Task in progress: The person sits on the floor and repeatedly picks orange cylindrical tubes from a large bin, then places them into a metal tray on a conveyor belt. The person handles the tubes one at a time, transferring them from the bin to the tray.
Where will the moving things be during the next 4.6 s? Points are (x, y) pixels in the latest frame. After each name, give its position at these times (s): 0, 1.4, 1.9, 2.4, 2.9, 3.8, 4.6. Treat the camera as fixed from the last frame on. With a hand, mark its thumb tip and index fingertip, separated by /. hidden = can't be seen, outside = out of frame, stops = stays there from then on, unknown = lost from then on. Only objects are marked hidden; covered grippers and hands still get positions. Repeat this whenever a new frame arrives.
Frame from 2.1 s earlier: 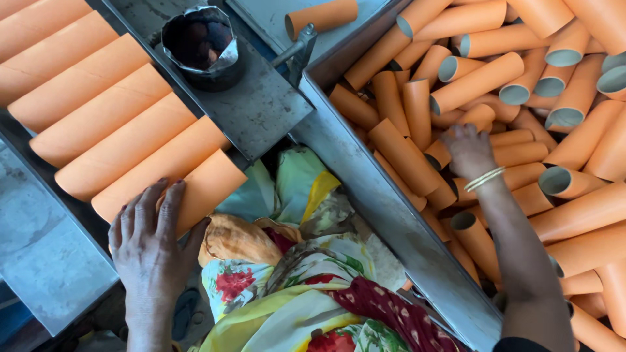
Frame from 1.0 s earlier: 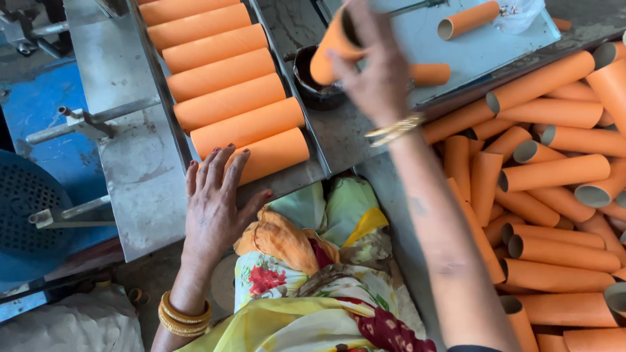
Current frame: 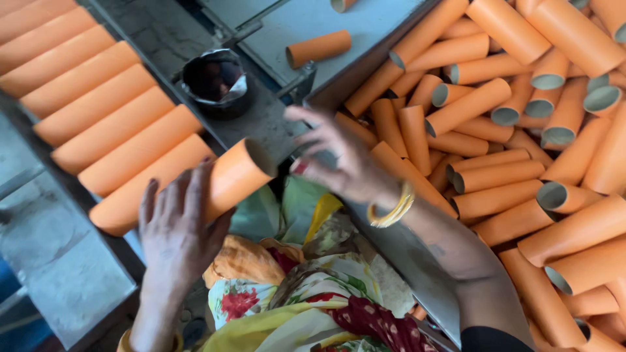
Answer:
orange cardboard tube: (225, 184) (101, 62) stops
orange cardboard tube: hidden (292, 206) (173, 184) (180, 177) (155, 116) stops
orange cardboard tube: hidden hidden (390, 157) (429, 98) (247, 190) (182, 138) (182, 138)
orange cardboard tube: hidden hidden hidden hidden hidden (359, 197) (183, 180)
orange cardboard tube: hidden hidden hidden hidden hidden (439, 165) (415, 180)
left hand: (228, 213)/(199, 160) (291, 249)/(285, 183) (183, 208)/(159, 166) (216, 207)/(182, 163) (235, 231)/(224, 176) (291, 248)/(278, 191) (178, 213)/(149, 178)
right hand: (303, 162)/(299, 113) (351, 230)/(364, 212) (369, 162)/(375, 130) (409, 138)/(442, 94) (397, 186)/(405, 153) (361, 248)/(372, 175) (397, 174)/(405, 131)

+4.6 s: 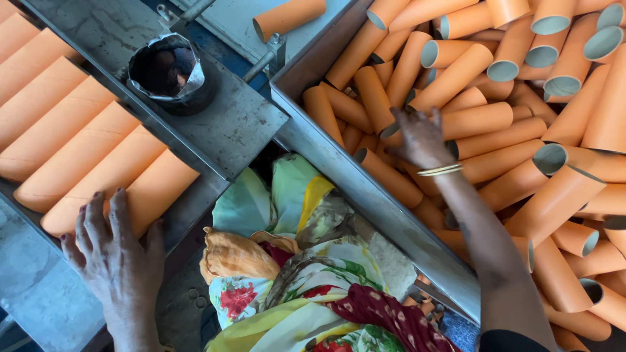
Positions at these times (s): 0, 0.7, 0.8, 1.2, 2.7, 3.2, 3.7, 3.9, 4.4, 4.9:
orange cardboard tube: (152, 196) outside stops
orange cardboard tube: (409, 156) (260, 200) (226, 201) (150, 204) (23, 132) stops
orange cardboard tube: (465, 122) (465, 122) (465, 122) (430, 133) (162, 217) (45, 158) stops
orange cardboard tube: hidden hidden hidden hidden (420, 116) (409, 112) (198, 237) (169, 236) (95, 186) (95, 186)
orange cardboard tube: hidden hidden hidden hidden (440, 132) (436, 134) (317, 231) (309, 225) (275, 250) (171, 239)
orange cardboard tube: (375, 100) (375, 100) (375, 100) (375, 100) (375, 100) (375, 100) (375, 100) (375, 100) (375, 100) (362, 97)
left hand: (159, 226)/(119, 196) (245, 237)/(224, 187) (223, 235)/(195, 187) (158, 230)/(116, 202) (179, 239)/(138, 206) (294, 240)/(272, 193) (225, 255)/(191, 206) (196, 243)/(153, 206) (274, 279)/(242, 225) (199, 252)/(153, 215)
right hand: (390, 151)/(394, 104) (354, 183)/(358, 129) (377, 133)/(389, 90) (454, 117)/(460, 96) (457, 103)/(459, 93) (469, 137)/(466, 134) (348, 252)/(336, 247) (335, 247)/(322, 241) (313, 295)/(302, 284) (363, 120)/(342, 97)

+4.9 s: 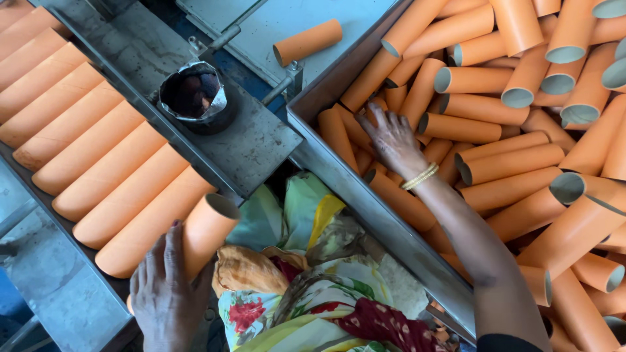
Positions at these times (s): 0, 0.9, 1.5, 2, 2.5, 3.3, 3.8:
orange cardboard tube: (194, 244) (157, 218) stops
orange cardboard tube: (377, 117) (307, 223) (197, 237) (177, 236) (148, 228) stops
orange cardboard tube: hidden hidden (396, 197) (432, 115) (252, 235) (187, 238) (162, 227)
orange cardboard tube: (336, 139) (336, 139) (336, 139) (336, 139) (332, 135) (329, 132) (347, 127)
left hand: (215, 259)/(177, 221) (290, 266)/(275, 229) (213, 254)/(177, 224) (215, 242)/(180, 208) (255, 260)/(227, 214) (205, 247)/(167, 215) (286, 273)/(245, 210)
right hand: (376, 138)/(357, 116) (361, 254)/(356, 219) (372, 190)/(369, 160) (411, 140)/(429, 94) (338, 177)/(337, 142) (332, 151)/(337, 120) (363, 203)/(386, 129)

